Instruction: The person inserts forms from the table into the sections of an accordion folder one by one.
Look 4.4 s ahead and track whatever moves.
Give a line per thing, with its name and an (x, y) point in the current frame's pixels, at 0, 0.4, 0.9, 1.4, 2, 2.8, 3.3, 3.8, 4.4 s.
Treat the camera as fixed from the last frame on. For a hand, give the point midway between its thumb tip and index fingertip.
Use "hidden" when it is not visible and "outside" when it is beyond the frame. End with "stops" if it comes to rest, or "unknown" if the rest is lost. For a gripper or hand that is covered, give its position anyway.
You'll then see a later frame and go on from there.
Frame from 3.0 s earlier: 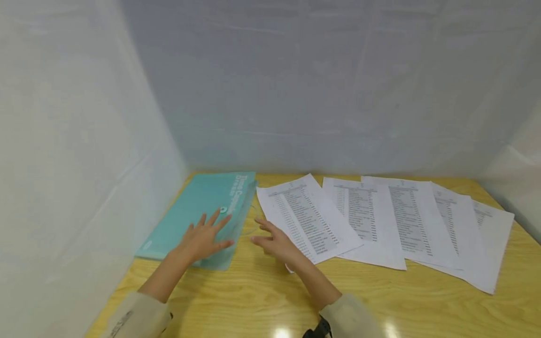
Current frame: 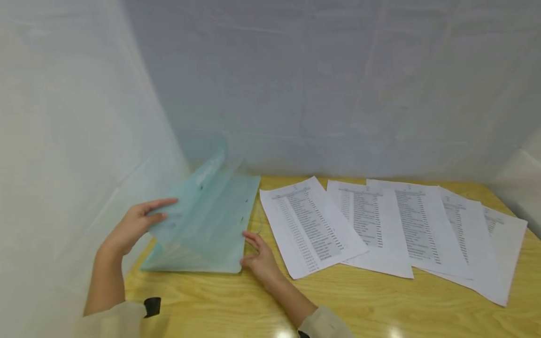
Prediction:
light blue accordion folder: (205, 220) (205, 217) (205, 217) (207, 220) (207, 215) (214, 218) stops
left hand: (170, 205) (167, 209) (161, 213) (170, 216) (172, 211) (180, 209) (185, 207) stops
right hand: (237, 245) (237, 244) (240, 244) (240, 244) (240, 245) (293, 218) (339, 218) (339, 223) (337, 226)

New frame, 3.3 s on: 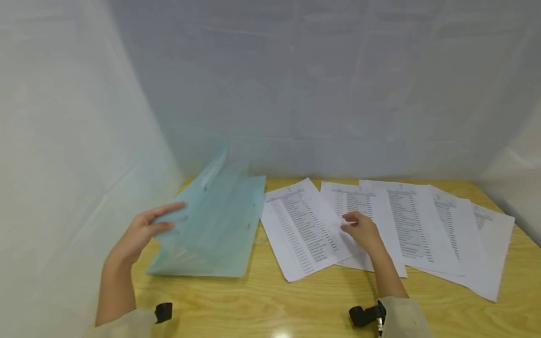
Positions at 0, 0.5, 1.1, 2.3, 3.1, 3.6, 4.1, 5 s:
printed white paper form: (306, 227) (306, 227) (306, 228) (320, 224) (326, 212) (324, 206) (313, 200) (295, 193)
left hand: (177, 211) (178, 211) (179, 210) (180, 213) (184, 213) (183, 217) stops
right hand: (333, 219) (333, 224) (331, 227) (344, 223) (353, 213) (354, 208) (344, 204) (326, 193)

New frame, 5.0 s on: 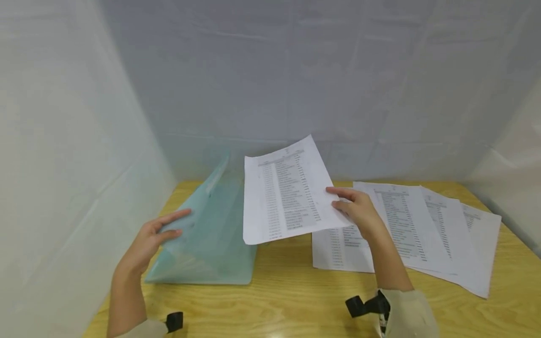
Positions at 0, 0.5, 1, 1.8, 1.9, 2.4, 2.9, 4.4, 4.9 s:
light blue accordion folder: (208, 229) (209, 228) (208, 228) (205, 230) (205, 230) (201, 243) (194, 236) (196, 234) (198, 234)
printed white paper form: (292, 193) (280, 196) (270, 199) (257, 198) (255, 199) (250, 195) (245, 200) (237, 205) (235, 206)
right hand: (321, 194) (311, 195) (301, 194) (285, 188) (283, 188) (276, 188) (269, 193) (257, 201) (253, 204)

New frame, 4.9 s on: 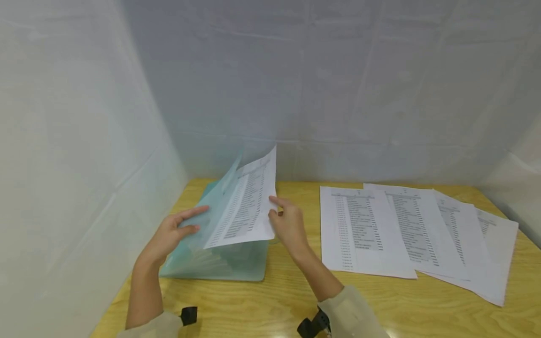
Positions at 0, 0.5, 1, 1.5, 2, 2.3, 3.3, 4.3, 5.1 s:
right hand: (263, 202) (261, 203) (261, 202) (262, 202) (259, 202) (257, 203) (254, 205) (244, 211) (255, 198)

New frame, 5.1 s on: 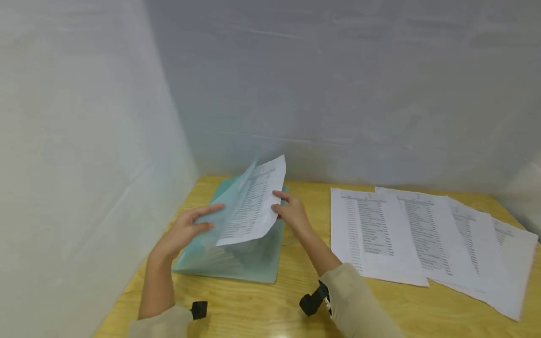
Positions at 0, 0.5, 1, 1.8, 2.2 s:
right hand: (266, 197) (265, 197) (257, 195) (259, 198) (253, 201)

